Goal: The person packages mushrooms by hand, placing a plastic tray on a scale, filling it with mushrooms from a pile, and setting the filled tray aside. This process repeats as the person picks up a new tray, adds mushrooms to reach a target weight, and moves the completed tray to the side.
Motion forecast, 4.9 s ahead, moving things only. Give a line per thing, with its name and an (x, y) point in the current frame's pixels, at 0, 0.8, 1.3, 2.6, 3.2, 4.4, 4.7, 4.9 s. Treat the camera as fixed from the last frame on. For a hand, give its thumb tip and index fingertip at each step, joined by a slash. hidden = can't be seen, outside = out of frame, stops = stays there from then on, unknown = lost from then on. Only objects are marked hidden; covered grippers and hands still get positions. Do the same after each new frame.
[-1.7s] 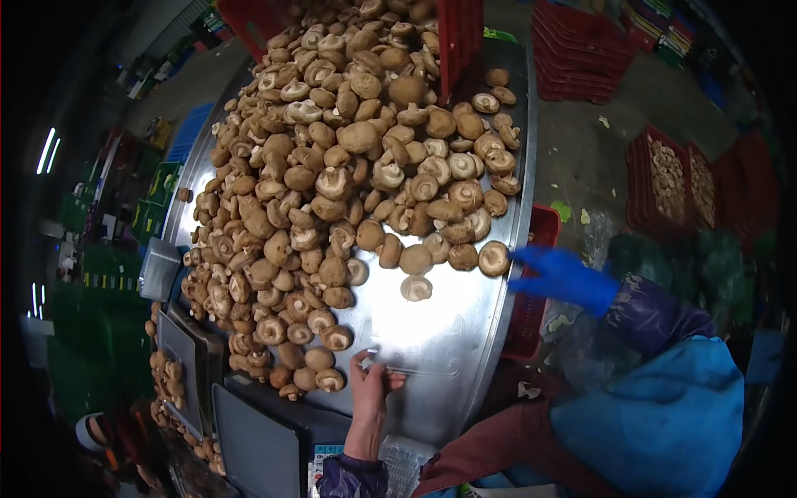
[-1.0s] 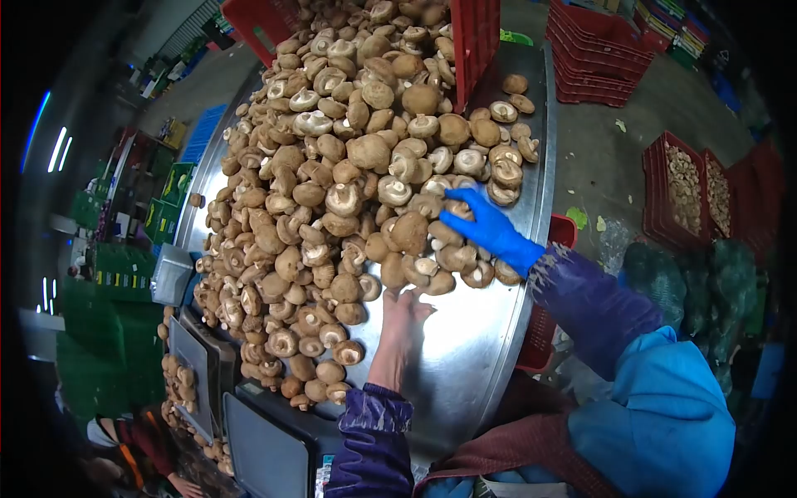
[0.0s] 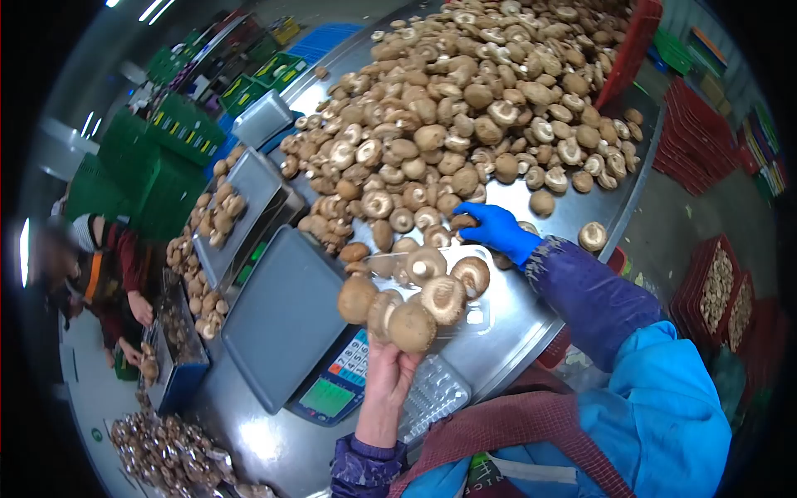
clear plastic tray for mushrooms: (427, 294) (245, 355) (245, 355) (245, 355) (267, 346) (155, 365) stops
brown mushroom with pale stem: hidden (399, 360) (399, 360) (399, 360) (318, 281) hidden hidden hidden
left hand: (404, 334)/(388, 306) (285, 396)/(288, 377) (244, 382)/(233, 372) (233, 347)/(230, 334) (276, 363)/(268, 345) (181, 379)/(180, 380) (181, 393)/(178, 387) (204, 405)/(199, 394)
right hand: (466, 233)/(457, 215) (583, 311)/(578, 296) (396, 371)/(390, 349) (278, 291)/(271, 272) (288, 305)/(301, 273) (443, 413)/(434, 395) (458, 412)/(454, 406) (461, 412)/(458, 408)

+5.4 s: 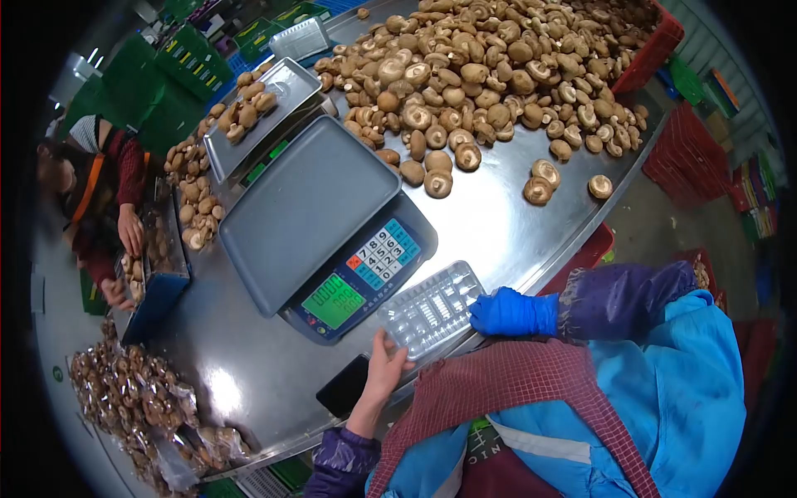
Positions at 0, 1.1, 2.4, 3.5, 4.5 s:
clear plastic tray for mushrooms: (432, 310) (517, 254) (537, 147) (355, 187) (313, 213)
stack of clear plastic trays: (431, 314) (471, 290) stops
left hand: (404, 350)/(385, 330) (457, 279)/(444, 264) (536, 171)/(534, 161) (332, 234)/(308, 209) (244, 286)/(238, 271)
right hand: (485, 324)/(484, 320) (550, 273)/(547, 264) (576, 106)/(583, 91) (405, 172)/(395, 142) (453, 179)/(441, 145)

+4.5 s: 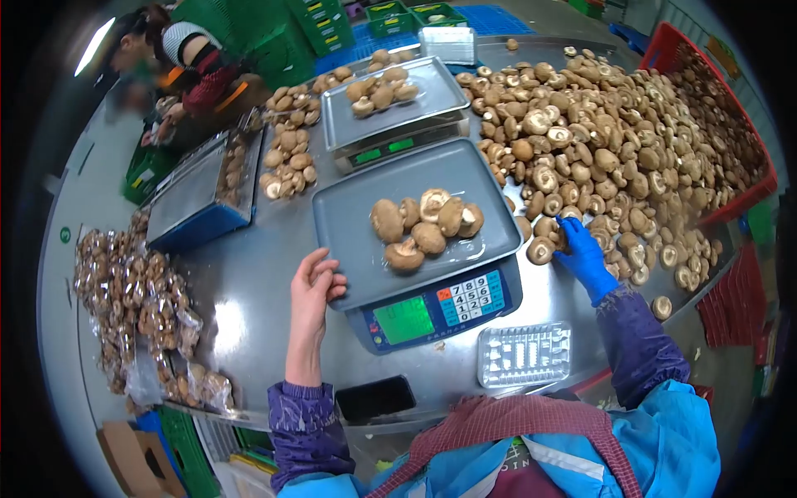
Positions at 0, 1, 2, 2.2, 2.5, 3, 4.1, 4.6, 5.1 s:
clear plastic tray for mushrooms: (430, 232) (427, 225) (196, 202) (198, 190) (198, 190) (198, 190) (198, 190) hidden hidden
stack of clear plastic trays: (524, 355) (524, 355) (524, 355) (524, 355) (522, 358) (541, 341) (639, 301) (617, 303) (665, 298)
left hand: (328, 270)/(326, 252) (382, 257)/(376, 234) (204, 230)/(194, 235) (210, 228)/(209, 228) (218, 233)/(220, 224) (258, 220)/(254, 205) (505, 252)/(495, 237) (560, 301)/(558, 293) (557, 303)/(556, 295)
right hand: (556, 254)/(560, 219) (470, 208)/(481, 185) (533, 218)/(526, 214) (546, 266)/(541, 259) (545, 342)/(564, 317) (585, 317)/(586, 310) (644, 333)/(650, 318) (650, 300)/(649, 303) (687, 314)/(690, 313)

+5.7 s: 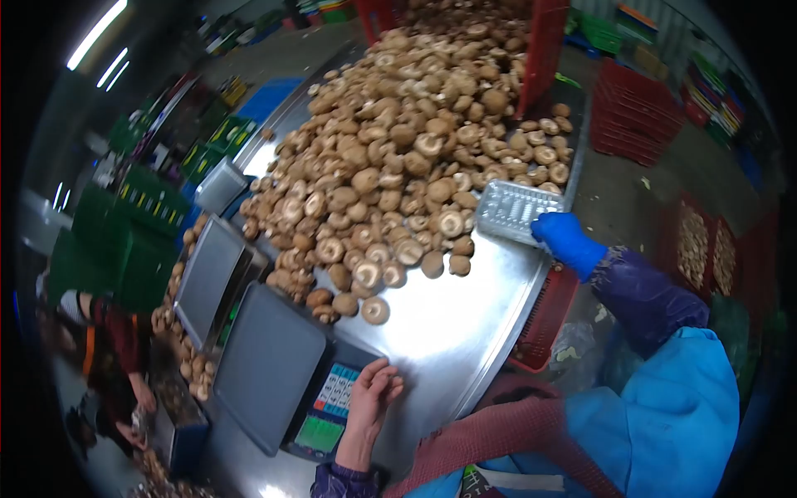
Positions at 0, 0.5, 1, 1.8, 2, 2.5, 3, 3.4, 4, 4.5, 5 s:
clear plastic tray for mushrooms: hidden hidden (442, 324) (418, 229) (422, 255) (330, 338) (248, 394) stops
round brown mushroom: hidden hidden hidden (407, 236) (411, 265) (316, 342) (242, 395) (209, 381) (212, 372) (223, 362) hidden
left hand: (386, 373)/(385, 362) (389, 381)/(392, 370) (414, 349)/(418, 338) (421, 266)/(413, 247) (422, 296)/(409, 275) (337, 374)/(317, 344) (258, 427)/(240, 411) (242, 445)/(232, 432) (220, 376)/(201, 361) (226, 369)/(215, 351) (225, 433)/(217, 421)
right hand: (540, 236)/(540, 235) (532, 237)/(532, 238) (485, 320)/(482, 317) (431, 201)/(426, 186) (439, 200)/(432, 194) (414, 228)/(406, 234) (382, 310)/(379, 311) (392, 288)/(393, 282) (288, 350)/(282, 342) (277, 379)/(256, 343) (339, 334)/(314, 307)

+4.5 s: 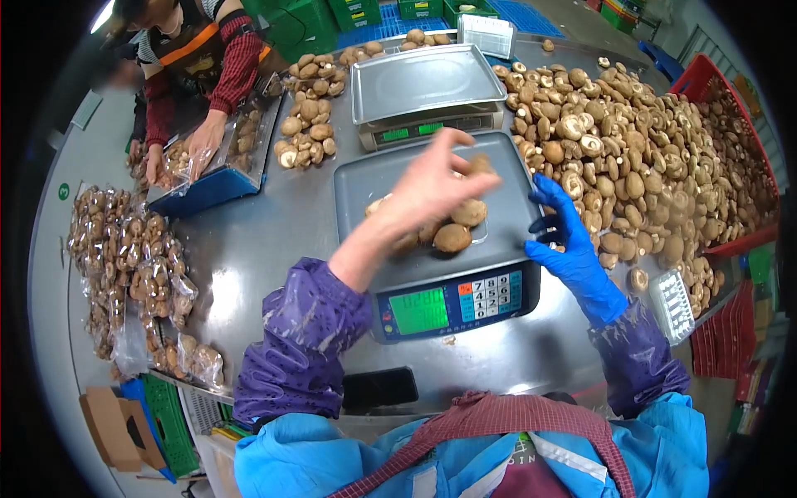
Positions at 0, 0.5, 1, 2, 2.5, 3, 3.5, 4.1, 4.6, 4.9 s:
clear plastic tray for mushrooms: (438, 222) (438, 222) (424, 211) (209, 162) (211, 152) (211, 152) (211, 152) (211, 152) hidden hidden
clear plastic tray for mushrooms: hidden hidden hidden hidden hidden hidden hidden hidden (647, 340) (637, 291)
left hand: (489, 180)/(465, 147) (353, 230)/(340, 206) (378, 243)/(372, 220) (212, 190)/(201, 188) (236, 187)/(234, 184) (321, 186)/(316, 169) (413, 216)/(406, 192) (556, 342)/(551, 330) (600, 314)/(593, 310) (596, 296)/(593, 298)
right hand: (530, 246)/(537, 194) (575, 261)/(583, 222) (452, 228)/(479, 174) (577, 202)/(577, 184) (679, 318)/(678, 316) (662, 323)/(663, 324) (663, 323)/(662, 324) (670, 320)/(671, 319) (649, 366)/(650, 359) (627, 317)/(625, 314)

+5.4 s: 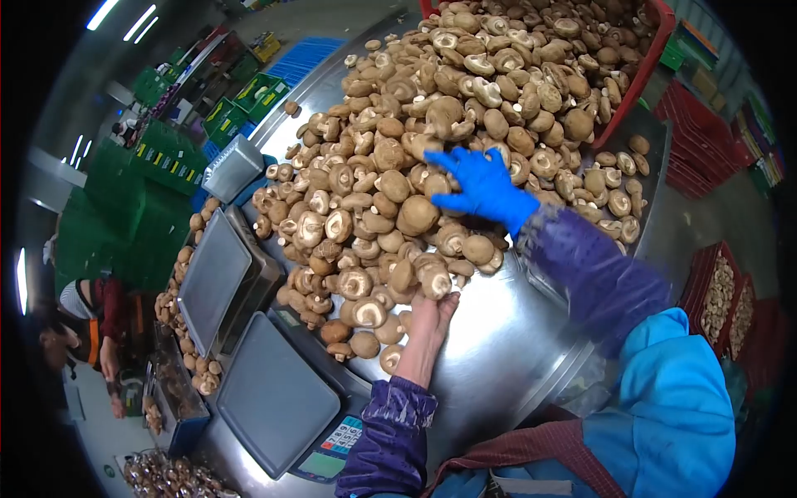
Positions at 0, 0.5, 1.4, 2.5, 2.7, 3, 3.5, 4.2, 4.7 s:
clear plastic tray for mushrooms: (436, 264) (453, 355) (283, 485) (228, 456) (228, 456) (228, 456) (246, 433) (266, 402) (273, 395)
large brown mushroom: hidden (437, 362) (291, 443) (229, 420) (245, 404) (242, 408) (253, 415) (259, 409) (254, 412)
brown mushroom: hidden hidden (372, 391) (317, 389) (311, 391) (335, 361) (346, 356) (321, 372) (329, 359)
left hand: (439, 284)/(439, 276) (456, 382)/(450, 357) (316, 458)/(300, 432) (225, 430)/(233, 415) (227, 412)/(244, 401) (225, 413)/(241, 401) (237, 412)/(237, 398) (247, 407)/(242, 391) (225, 428)/(229, 411)
right hand: (442, 202)/(437, 165) (463, 296)/(456, 273) (358, 459)/(325, 432) (285, 432)/(263, 416) (286, 429)/(261, 418) (312, 412)/(278, 390) (314, 398)/(284, 383) (304, 396)/(280, 387) (394, 326)/(369, 307)

